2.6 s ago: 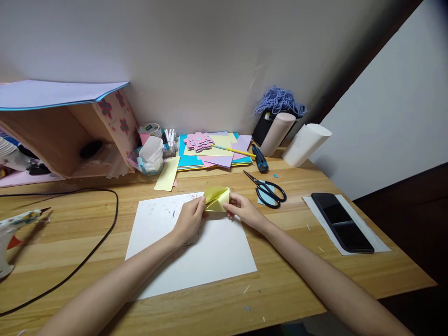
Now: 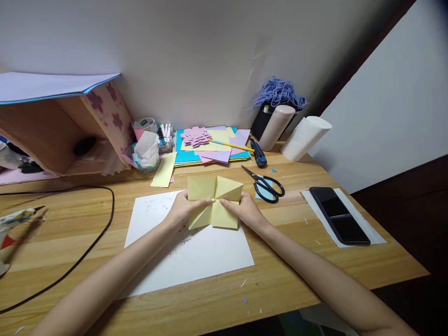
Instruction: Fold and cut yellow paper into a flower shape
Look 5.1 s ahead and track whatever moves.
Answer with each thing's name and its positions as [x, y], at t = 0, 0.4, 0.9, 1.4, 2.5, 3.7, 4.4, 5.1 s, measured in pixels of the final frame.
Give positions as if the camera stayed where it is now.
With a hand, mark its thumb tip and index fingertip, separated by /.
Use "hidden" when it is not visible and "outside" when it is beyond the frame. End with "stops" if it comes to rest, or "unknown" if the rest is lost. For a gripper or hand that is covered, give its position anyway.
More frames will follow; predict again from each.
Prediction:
folded yellow paper: [214, 201] [216, 203] [216, 203] [215, 204] [224, 194] [224, 172] [213, 165] [207, 166]
black scissors: [262, 184] [262, 184] [262, 184] [262, 184] [262, 184] [262, 184] [259, 181] [238, 202]
left hand: [211, 201]/[208, 194] [215, 203]/[211, 197] [215, 204]/[211, 196] [215, 203]/[211, 197] [202, 187]/[204, 181] [217, 189]/[222, 181] [218, 173]/[214, 165] [208, 170]/[204, 162]
right hand: [221, 201]/[219, 199] [220, 205]/[219, 197] [220, 203]/[218, 198] [220, 203]/[217, 199] [237, 196]/[228, 187] [235, 181]/[229, 175] [266, 190]/[267, 186] [247, 186]/[231, 212]

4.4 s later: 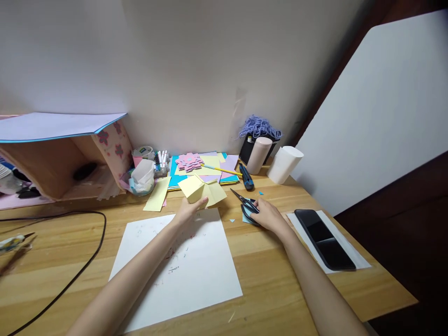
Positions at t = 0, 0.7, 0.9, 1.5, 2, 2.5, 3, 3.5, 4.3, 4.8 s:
black scissors: [247, 204] [224, 225] stops
left hand: [207, 198]/[205, 190] [198, 194]/[196, 187] [199, 195]/[197, 188] [198, 195]/[196, 187] [199, 196]/[196, 188] [200, 196]/[197, 188] [199, 196]/[197, 188] [199, 196]/[197, 186] [200, 197]/[200, 188] [201, 198]/[202, 190]
right hand: [254, 213]/[255, 209] [232, 210]/[219, 237] [230, 211]/[219, 238] [231, 212]/[219, 239] [230, 211]/[218, 240] [231, 210]/[218, 238] [228, 212]/[221, 236] [230, 212]/[222, 236] [232, 211]/[221, 236] [234, 210]/[221, 236]

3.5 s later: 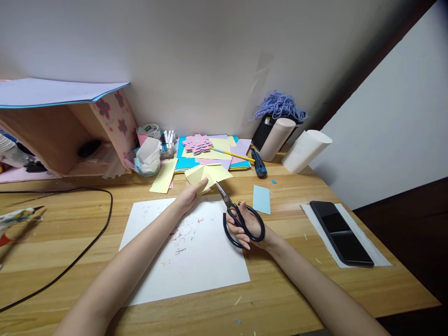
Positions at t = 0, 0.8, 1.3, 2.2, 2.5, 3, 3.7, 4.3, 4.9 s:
folded yellow paper: [209, 175] [211, 176] [212, 177] [213, 178] [214, 180] stops
left hand: [208, 180]/[205, 170] [209, 182]/[208, 172] [210, 183]/[211, 174] [212, 184]/[213, 176] [213, 185]/[214, 175] [214, 185]/[214, 176] [215, 187]/[217, 178] stops

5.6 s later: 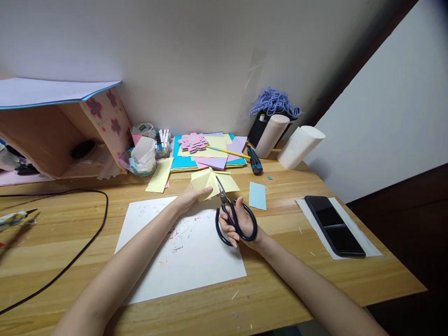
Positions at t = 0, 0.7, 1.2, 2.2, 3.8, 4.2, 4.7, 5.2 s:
folded yellow paper: [214, 181] [214, 182] [213, 182] [213, 183] [211, 190] [226, 182] [189, 169] [189, 169]
black scissors: [230, 210] [231, 208] [233, 208] [236, 208] [257, 193] [262, 194] [240, 204] [236, 212]
left hand: [213, 189]/[217, 182] [213, 190]/[217, 184] [214, 191]/[217, 183] [213, 192]/[216, 184] [204, 177]/[214, 183] [236, 206]/[236, 188] [203, 173]/[193, 193] [199, 172]/[189, 192]
right hand: [241, 195]/[224, 219] [243, 193]/[226, 218] [244, 192]/[228, 218] [244, 193]/[232, 218] [237, 196]/[247, 195] [243, 188]/[252, 191] [234, 200]/[232, 208] [225, 219]/[235, 221]

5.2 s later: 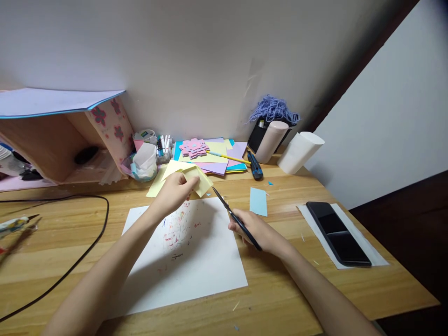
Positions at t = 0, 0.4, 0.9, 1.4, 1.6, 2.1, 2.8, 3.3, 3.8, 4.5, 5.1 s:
folded yellow paper: [189, 175] [192, 178] [196, 183] [196, 184] [195, 184] [195, 184] [196, 186] stops
left hand: [199, 178]/[189, 198] [202, 182]/[192, 202] [201, 187]/[191, 199] [201, 189]/[191, 198] [200, 190]/[190, 198] [199, 189]/[188, 197] [200, 190]/[190, 197] [201, 191]/[190, 198] [200, 191]/[188, 197] [202, 194]/[189, 202] [201, 195]/[188, 203]
right hand: [225, 225]/[236, 228] [226, 226]/[237, 226] [240, 219]/[234, 233] [241, 219]/[233, 234] [238, 220]/[233, 235] [235, 220]/[234, 233] [241, 220]/[233, 234] [241, 221]/[234, 235] [236, 222]/[233, 234] [239, 221]/[231, 236] [240, 220]/[230, 236]

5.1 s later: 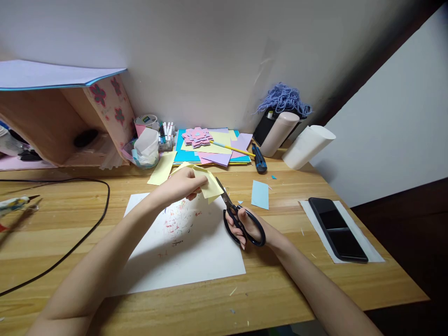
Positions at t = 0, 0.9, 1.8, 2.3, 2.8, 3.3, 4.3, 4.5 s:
folded yellow paper: [202, 177] [203, 178] [204, 177] [204, 179] [204, 179] [202, 176] [206, 155] [215, 183]
black scissors: [235, 213] [235, 213] [235, 212] [235, 213] [235, 212] [235, 211] [257, 188] [264, 189]
left hand: [204, 184]/[191, 192] [206, 186]/[193, 194] [206, 186]/[191, 194] [208, 189]/[193, 198] [207, 189]/[192, 200] [206, 184]/[196, 188] [199, 171]/[205, 163] [199, 188]/[204, 184]
right hand: [244, 211]/[231, 226] [244, 211]/[231, 227] [239, 210]/[231, 224] [244, 210]/[231, 226] [242, 211]/[232, 225] [248, 210]/[231, 225] [260, 189]/[242, 198] [251, 183]/[248, 190]

